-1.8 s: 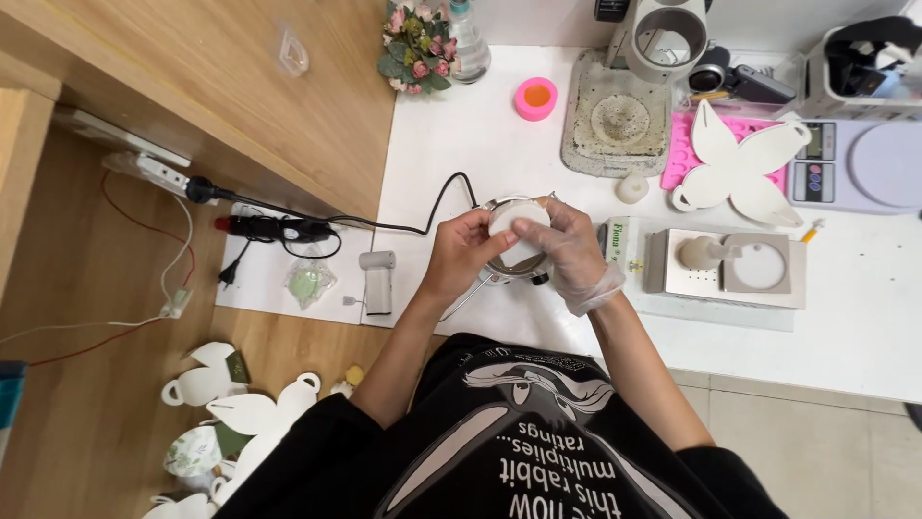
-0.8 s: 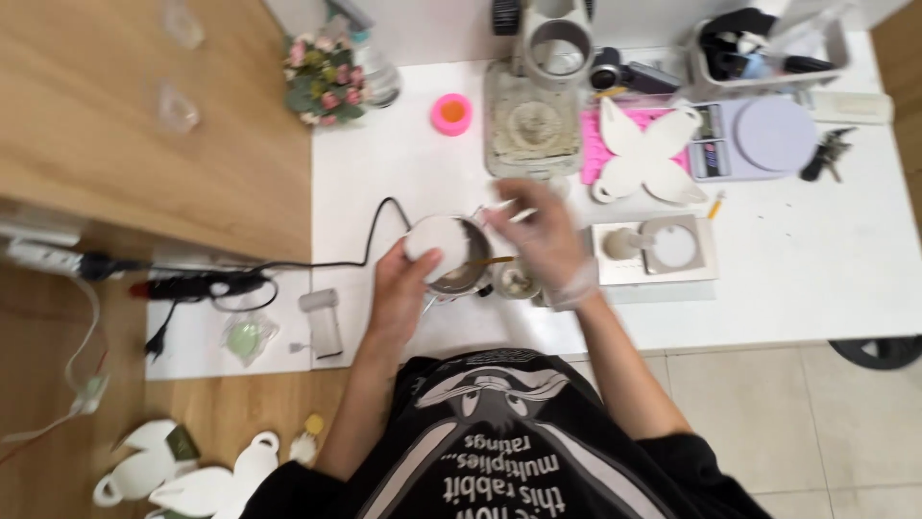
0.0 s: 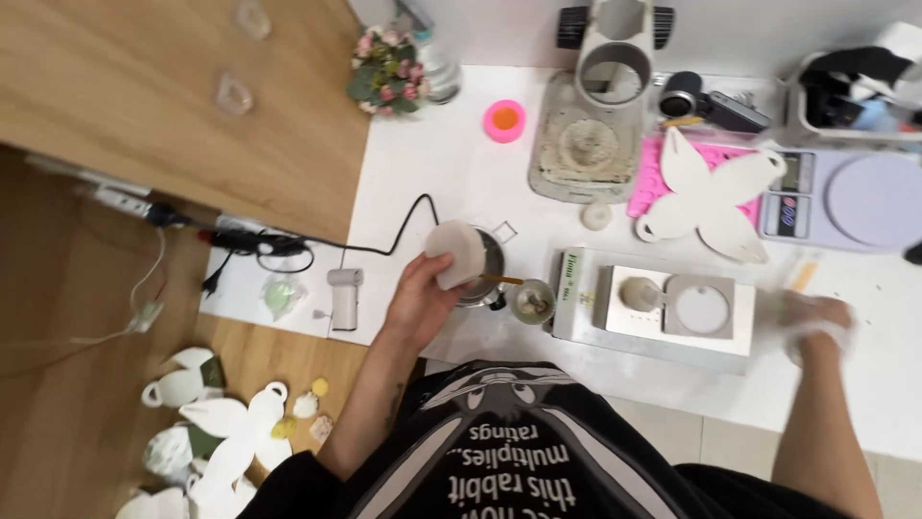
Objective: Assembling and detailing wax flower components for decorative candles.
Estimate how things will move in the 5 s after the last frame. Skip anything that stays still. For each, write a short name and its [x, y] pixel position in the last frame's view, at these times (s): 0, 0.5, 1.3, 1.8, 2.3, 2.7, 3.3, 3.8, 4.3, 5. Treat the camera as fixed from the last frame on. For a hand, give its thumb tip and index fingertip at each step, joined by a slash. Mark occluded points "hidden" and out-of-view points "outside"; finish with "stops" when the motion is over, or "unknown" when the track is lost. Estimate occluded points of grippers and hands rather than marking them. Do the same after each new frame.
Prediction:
white silicone petal mold, veined base half: [454, 257] [470, 258] [467, 278] [460, 279] [440, 262] [433, 254] [418, 256] [441, 241] [445, 240] [451, 254]
white silicone petal mold, smooth-backed top half: [455, 252] [472, 254] [466, 273] [460, 274] [441, 256] [434, 252] [435, 251] [500, 234] [539, 250] [748, 362]
yellow sculpting tool with white tips: [802, 277] [632, 237] [508, 250] [496, 253] [499, 244] [445, 271] [443, 252] [540, 246] [578, 265] [775, 365]
left hand: [449, 258]/[458, 241] [479, 268]/[476, 240] [464, 288]/[474, 267] [459, 286]/[465, 271] [436, 264]/[449, 243] [434, 254]/[443, 233] [398, 244]/[444, 231] [394, 235]/[443, 223] [397, 236]/[445, 220] [440, 255]/[457, 231]
right hand: [785, 293]/[796, 309] [612, 252]/[612, 229] [470, 273]/[477, 264] [461, 279]/[466, 267] [450, 269]/[471, 236] [428, 293]/[448, 250] [422, 281]/[459, 229] [525, 248]/[520, 234] [586, 259]/[553, 252] [755, 366]/[763, 370]

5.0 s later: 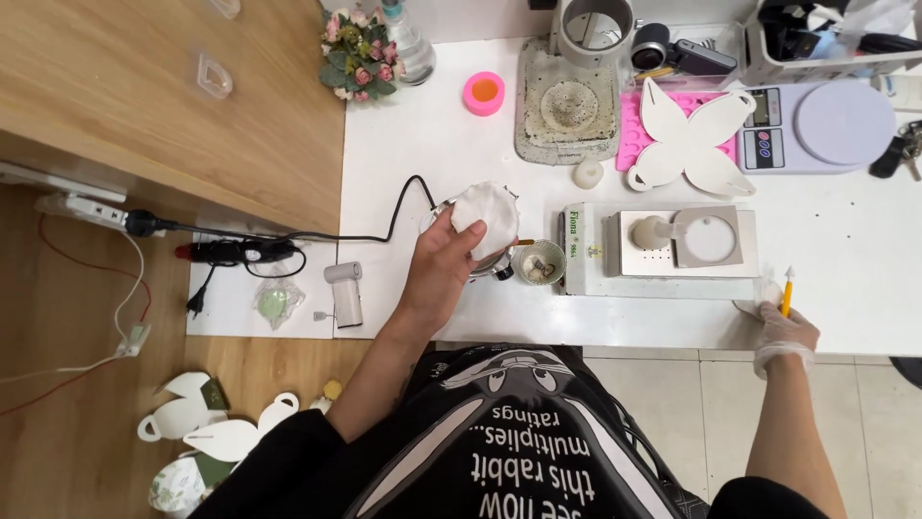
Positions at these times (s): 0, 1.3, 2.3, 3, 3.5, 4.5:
white silicone petal mold, veined base half: [486, 219] [458, 218] [458, 226] [462, 232] [470, 236] [471, 241]
white silicone petal mold, smooth-backed top half: [764, 298] [747, 285] stops
yellow sculpting tool with white tips: [787, 298] [541, 227] [525, 230] [526, 227] [534, 224] [529, 216]
left hand: [477, 221]/[486, 196] [454, 207]/[466, 199] [458, 223]/[466, 207] [462, 227]/[469, 207] [478, 236]/[480, 220] [481, 249]/[477, 224]
right hand: [768, 302]/[775, 306] [538, 227]/[528, 216] [527, 228]/[513, 214] [529, 222]/[516, 211] stops

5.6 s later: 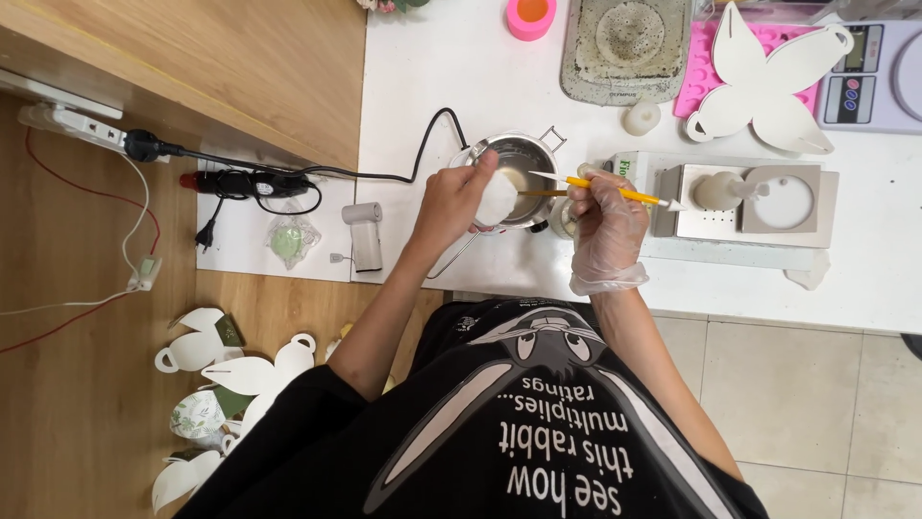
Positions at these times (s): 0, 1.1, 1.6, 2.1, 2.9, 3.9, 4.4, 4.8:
white silicone petal mold, veined base half: [494, 198] [531, 159] [553, 166] [556, 169] [553, 175] [525, 108] stops
yellow sculpting tool with white tips: [605, 189] [747, 147] [781, 110] [798, 121] [796, 103] [704, 212] [689, 221] [689, 227]
left hand: [496, 158]/[485, 205] [487, 143]/[533, 131] [501, 158]/[544, 136] [505, 162]/[547, 138] [514, 165]/[545, 150] [454, 91]/[550, 61] [462, 95]/[545, 54] [464, 95]/[550, 60]
right hand: [600, 180]/[593, 174] [744, 124]/[684, 134] [757, 84]/[710, 113] [774, 100]/[733, 117] [756, 97]/[710, 117] [627, 182]/[638, 180] stops

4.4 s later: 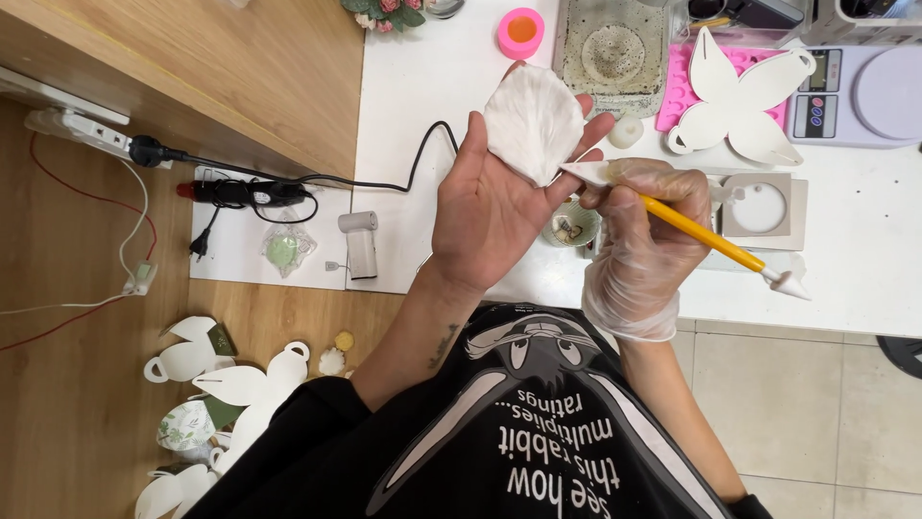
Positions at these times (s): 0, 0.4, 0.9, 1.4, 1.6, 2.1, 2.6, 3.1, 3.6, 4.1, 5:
white silicone petal mold, veined base half: [533, 124] [533, 124] [536, 126] [536, 126] [538, 127] [541, 136] [551, 144] [469, 171] [445, 203] [453, 202] [433, 197]
yellow sculpting tool with white tips: [689, 228] [690, 233] [689, 234] [688, 231] [693, 229] [696, 218] [708, 215] outside [821, 293] [818, 275] [818, 275]
long gold spoon: [554, 208] [554, 208] [554, 208] [554, 208] [554, 208] [554, 208] [554, 208] [554, 208] [554, 208] [554, 208] [511, 204]
left hand: [470, 112]/[547, 76] [472, 113]/[551, 81] [473, 114]/[554, 84] [475, 116]/[552, 84] [476, 116]/[555, 86] [481, 122]/[548, 89] [492, 124]/[558, 92] [473, 167]/[484, 139] [449, 187]/[462, 183] [411, 176]/[467, 176] [401, 185]/[434, 178]
right hand: [618, 191]/[636, 197] [623, 190]/[640, 195] [629, 190]/[642, 197] [626, 183]/[641, 190] [631, 181]/[645, 188] [640, 179]/[653, 185] [647, 174]/[661, 180] outside [818, 297]/[832, 304] [630, 245]/[637, 235] [556, 205]/[551, 197]

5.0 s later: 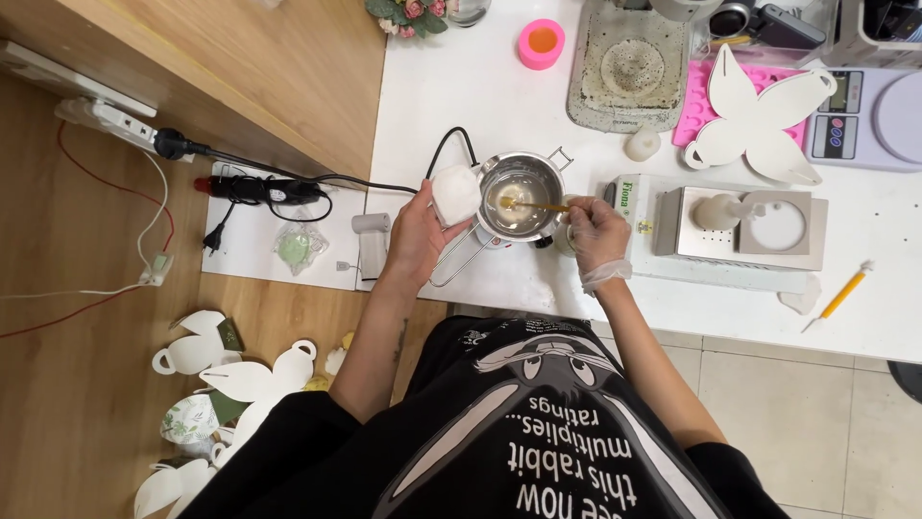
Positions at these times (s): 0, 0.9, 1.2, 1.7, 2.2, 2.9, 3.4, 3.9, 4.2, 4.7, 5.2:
white silicone petal mold, veined base half: [455, 195] [510, 196] [520, 189] [524, 168] [532, 165] [505, 173] [516, 168] [521, 161] [519, 167] [472, 184] [475, 194]
long gold spoon: [539, 205] [558, 206] [578, 192] [570, 194] [557, 193] [564, 187] [559, 186] [559, 189] [556, 188] [556, 200] [572, 194]
left hand: [425, 181]/[457, 176] [470, 172]/[506, 171] [479, 171]/[516, 164] [493, 174]/[520, 155] [499, 174]/[530, 154] [474, 167]/[495, 158] [479, 167]/[505, 154] [484, 167]/[512, 151] [479, 169]/[513, 155] [441, 177]/[465, 172] [437, 179]/[473, 180]
right hand: [577, 209]/[572, 201] [615, 223]/[610, 214] [636, 215]/[630, 204] [624, 215]/[619, 207] [628, 207]/[623, 201] [625, 204]/[620, 199] [628, 206]/[623, 200] [621, 210]/[614, 206] [623, 209]/[617, 204] [599, 204]/[589, 200] [624, 209]/[618, 204]

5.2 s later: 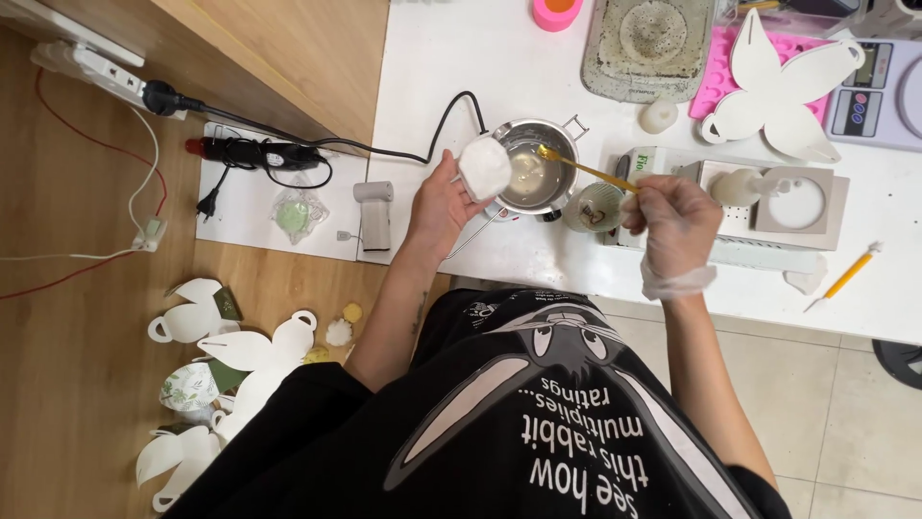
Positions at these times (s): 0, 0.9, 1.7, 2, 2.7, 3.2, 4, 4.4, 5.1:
white silicone petal mold, veined base half: [484, 167] [539, 169] [538, 125] [535, 121] [530, 131] [484, 143] [523, 142] [539, 142] [558, 159]
white silicone petal mold, smooth-backed top half: [805, 275] [805, 275] [805, 275] [805, 275] [805, 275] [805, 275] [793, 281] [736, 248] [566, 149]
long gold spoon: [591, 170] [595, 166] [585, 165] [585, 170] [597, 152] [586, 185] [568, 203] stops
left hand: [445, 150]/[481, 153] [494, 134]/[537, 140] [503, 135]/[528, 109] [499, 134]/[523, 108] [494, 127]/[514, 118] [450, 145]/[478, 134] [480, 139]/[512, 128] [492, 133]/[529, 126] [557, 167]/[559, 138]
right hand: [642, 187]/[636, 183] [652, 192]/[644, 184] [646, 190]/[641, 185] [646, 190]/[640, 187] [660, 182]/[653, 177] [611, 192]/[605, 177] [775, 290]/[804, 272] [889, 285]/[906, 273] [593, 156]/[602, 136]

